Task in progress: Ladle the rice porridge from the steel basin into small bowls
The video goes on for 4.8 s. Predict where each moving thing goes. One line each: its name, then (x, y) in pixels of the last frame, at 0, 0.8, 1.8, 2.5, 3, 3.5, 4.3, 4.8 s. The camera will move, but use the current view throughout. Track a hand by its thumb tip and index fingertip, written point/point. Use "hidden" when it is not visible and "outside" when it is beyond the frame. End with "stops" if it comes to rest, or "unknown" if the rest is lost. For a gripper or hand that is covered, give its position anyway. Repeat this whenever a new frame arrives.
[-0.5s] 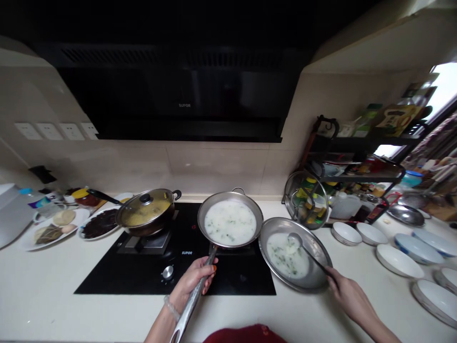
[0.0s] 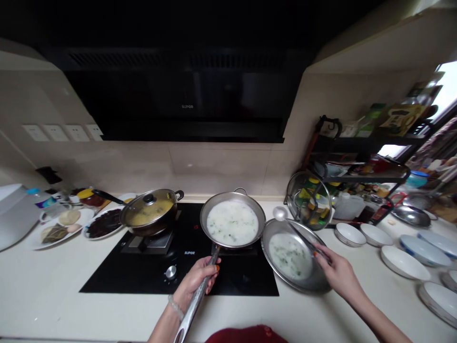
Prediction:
small steel ladle: (293, 226) (250, 229) (306, 258) (252, 225) (245, 231) (271, 238) (309, 250) (260, 222)
right hand: (316, 251)/(310, 245) (272, 236)/(268, 236) (333, 278)/(324, 275) (267, 240)/(262, 237) (265, 238)/(263, 239) unknown

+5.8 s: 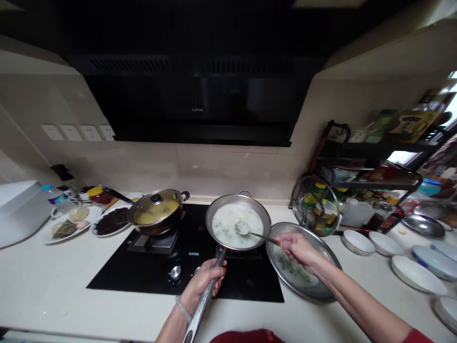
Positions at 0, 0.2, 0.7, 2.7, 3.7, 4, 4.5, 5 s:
small steel ladle: (254, 233) (271, 233) (319, 259) hidden (306, 235) (266, 230) (250, 236) (255, 235)
right hand: (279, 244)/(275, 242) (302, 247)/(296, 243) (346, 283)/(338, 280) unknown

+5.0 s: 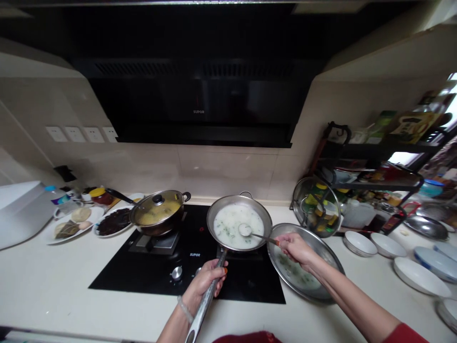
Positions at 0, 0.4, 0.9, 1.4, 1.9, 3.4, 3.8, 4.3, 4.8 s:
small steel ladle: (256, 235) (270, 234) (314, 265) (286, 233) (256, 238) (311, 253) (314, 238) (262, 226) (258, 232)
right hand: (278, 244)/(277, 243) (298, 246)/(292, 243) (344, 288)/(335, 287) (311, 256)/(303, 248) (278, 244)/(277, 248) (339, 275)/(332, 271) (341, 275)/(333, 264) (276, 241)/(271, 236) (278, 240)/(275, 240)

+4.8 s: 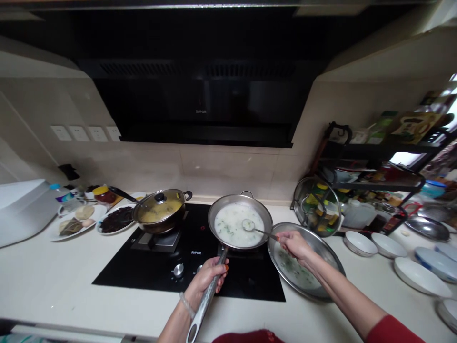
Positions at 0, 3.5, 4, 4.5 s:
small steel ladle: (258, 231) (246, 222) hidden hidden
left hand: (228, 268)/(228, 261) (234, 228)/(237, 227) unknown
right hand: (278, 239)/(276, 238) (315, 300)/(319, 303) (309, 294)/(316, 301) (310, 295)/(317, 302)

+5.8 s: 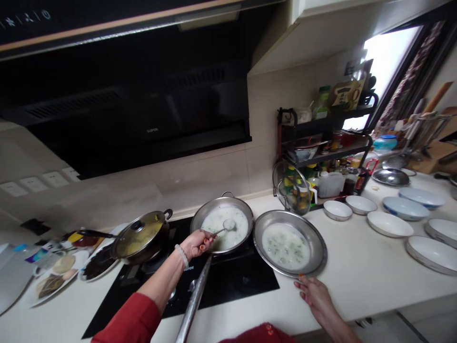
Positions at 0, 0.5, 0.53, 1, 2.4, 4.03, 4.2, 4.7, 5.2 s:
small steel ladle: (222, 230) (221, 226) (221, 226) (223, 225) hidden hidden hidden (231, 224) hidden

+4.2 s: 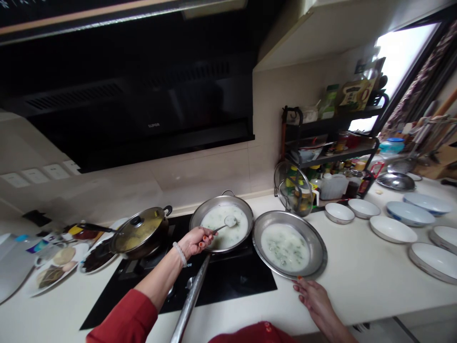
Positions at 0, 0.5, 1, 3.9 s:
small steel ladle: hidden (230, 223) hidden (261, 228)

